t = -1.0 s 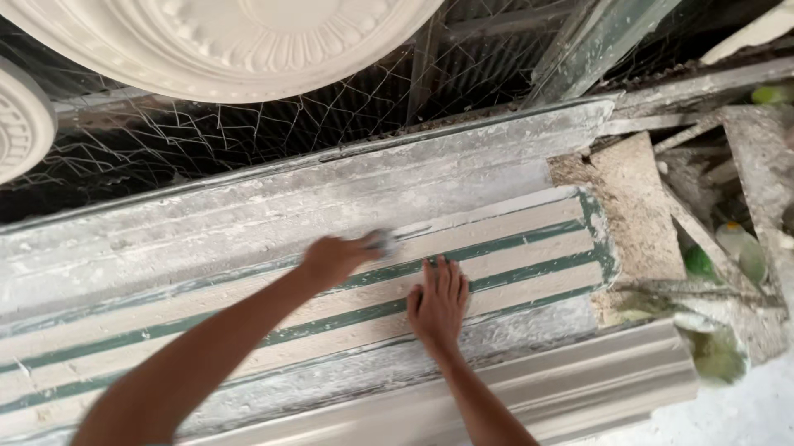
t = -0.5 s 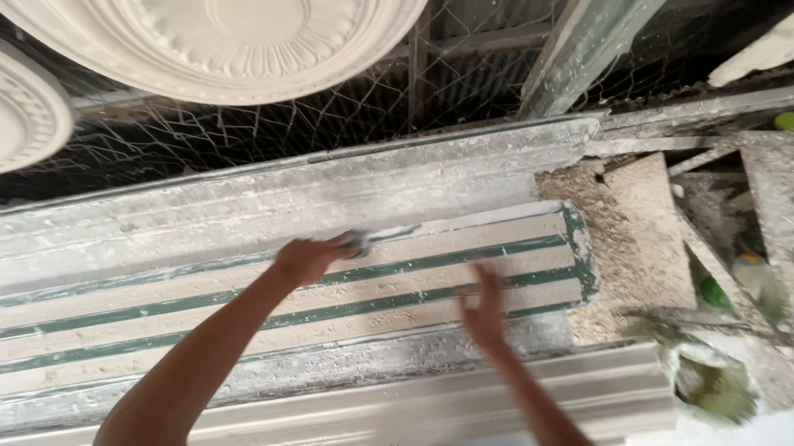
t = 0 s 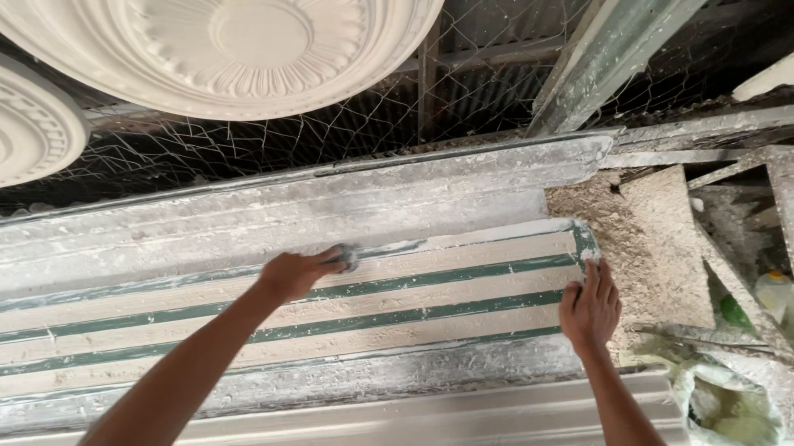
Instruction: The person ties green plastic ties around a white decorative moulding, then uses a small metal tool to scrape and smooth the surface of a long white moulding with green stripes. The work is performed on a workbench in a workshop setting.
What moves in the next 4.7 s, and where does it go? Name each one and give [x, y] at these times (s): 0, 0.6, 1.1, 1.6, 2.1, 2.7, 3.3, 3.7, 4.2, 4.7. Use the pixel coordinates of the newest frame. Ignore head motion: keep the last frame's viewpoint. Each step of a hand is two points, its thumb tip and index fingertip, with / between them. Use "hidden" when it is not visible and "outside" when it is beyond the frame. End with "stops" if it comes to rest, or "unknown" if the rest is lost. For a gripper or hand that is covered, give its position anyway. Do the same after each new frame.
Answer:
small metal scraper with purple handle: [335, 259] [375, 255] [372, 257] [403, 255] [432, 253] [488, 234] [499, 235] [525, 224] [549, 221] [547, 228]
left hand: [309, 269]/[346, 265] [357, 267]/[392, 264] [356, 263]/[395, 263] [389, 266]/[419, 264] [414, 262]/[453, 259] [475, 248]/[493, 236] [481, 249]/[500, 247] [516, 237]/[527, 227] [543, 237]/[556, 230] [539, 244]/[549, 230]

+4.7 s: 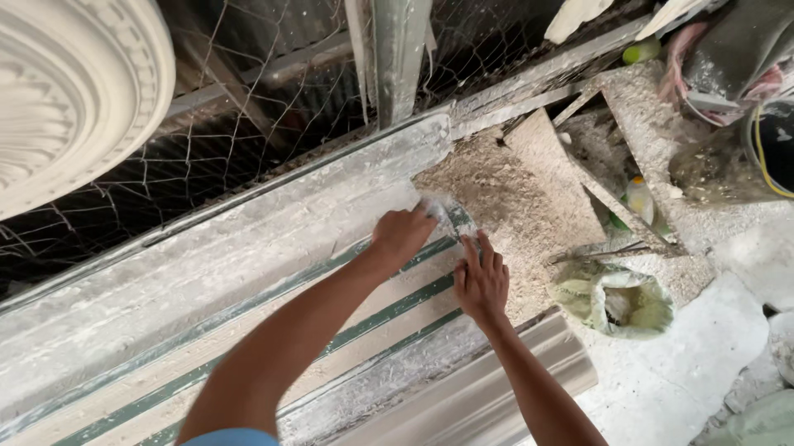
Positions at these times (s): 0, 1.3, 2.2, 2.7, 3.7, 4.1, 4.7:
small metal scraper with purple handle: [428, 209] [370, 264] outside outside outside outside outside
left hand: [425, 228]/[431, 211] [367, 289]/[371, 258] outside outside outside outside outside
right hand: [465, 261]/[466, 235] [464, 237]/[468, 212] outside outside outside outside outside

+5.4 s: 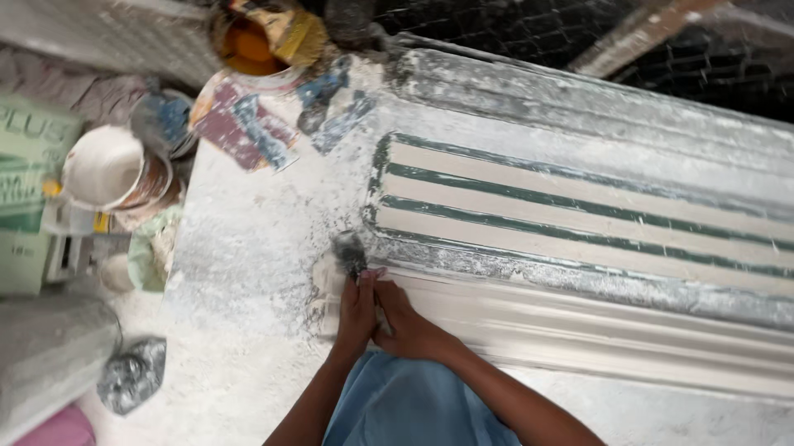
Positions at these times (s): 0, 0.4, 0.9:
small metal scraper with purple handle: [352, 259] [334, 252] [361, 235]
left hand: [369, 273]/[377, 271] [330, 259]/[352, 244] [358, 251]/[372, 241]
right hand: [377, 332]/[371, 287] [524, 340]/[574, 321] [519, 344]/[569, 328]

